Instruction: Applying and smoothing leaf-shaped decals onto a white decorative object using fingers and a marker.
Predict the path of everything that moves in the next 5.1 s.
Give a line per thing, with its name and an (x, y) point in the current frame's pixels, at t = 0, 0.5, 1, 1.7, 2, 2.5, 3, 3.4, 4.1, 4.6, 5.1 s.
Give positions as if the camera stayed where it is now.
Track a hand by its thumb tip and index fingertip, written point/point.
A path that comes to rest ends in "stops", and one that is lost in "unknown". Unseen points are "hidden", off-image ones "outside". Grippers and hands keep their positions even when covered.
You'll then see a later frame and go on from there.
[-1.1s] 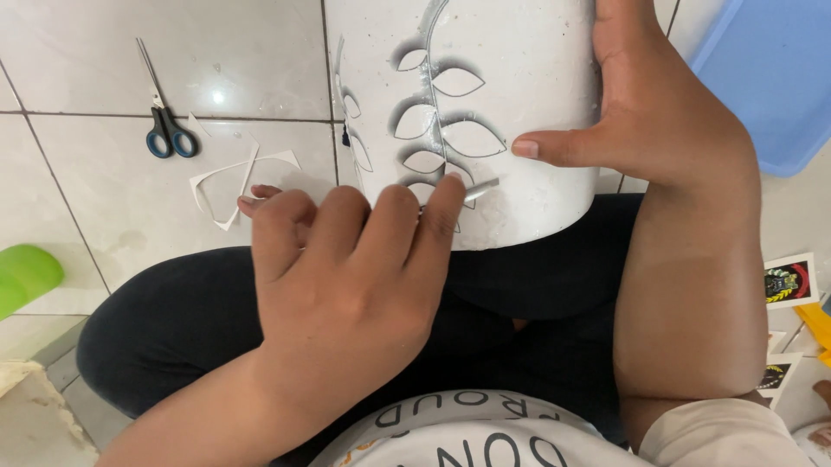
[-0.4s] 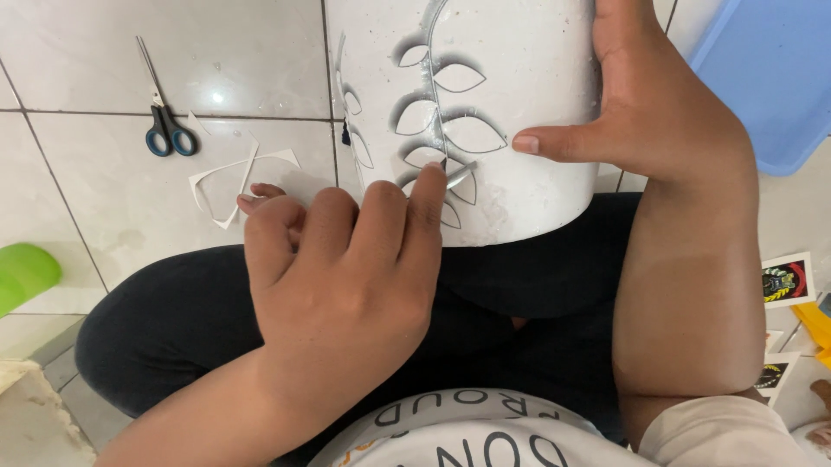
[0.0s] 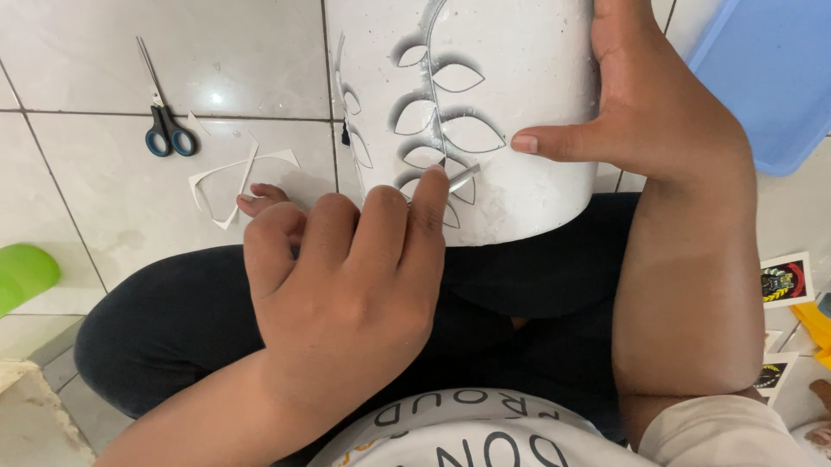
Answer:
thin metal craft knife: (452, 184) (445, 179) (443, 179) (453, 186) (450, 184) (456, 187) (454, 183) (447, 180) (427, 171) (422, 170) (442, 161)
left hand: (425, 171)/(416, 202) (415, 165)/(405, 203) (420, 164)/(408, 194) (429, 176)/(423, 195) (428, 172)/(420, 190) (408, 183)/(433, 184) (397, 184)/(432, 178) (397, 175)/(423, 176) (363, 203)/(407, 161) (366, 190)/(407, 165) (369, 203)/(423, 144)
right hand: (514, 138)/outside (515, 138)/outside (515, 140)/outside (516, 137)/outside (515, 136)/outside (503, 148)/outside (499, 158)/outside (489, 163)/outside (477, 176)/outside (497, 159)/(636, 37) (495, 136)/(629, 43)

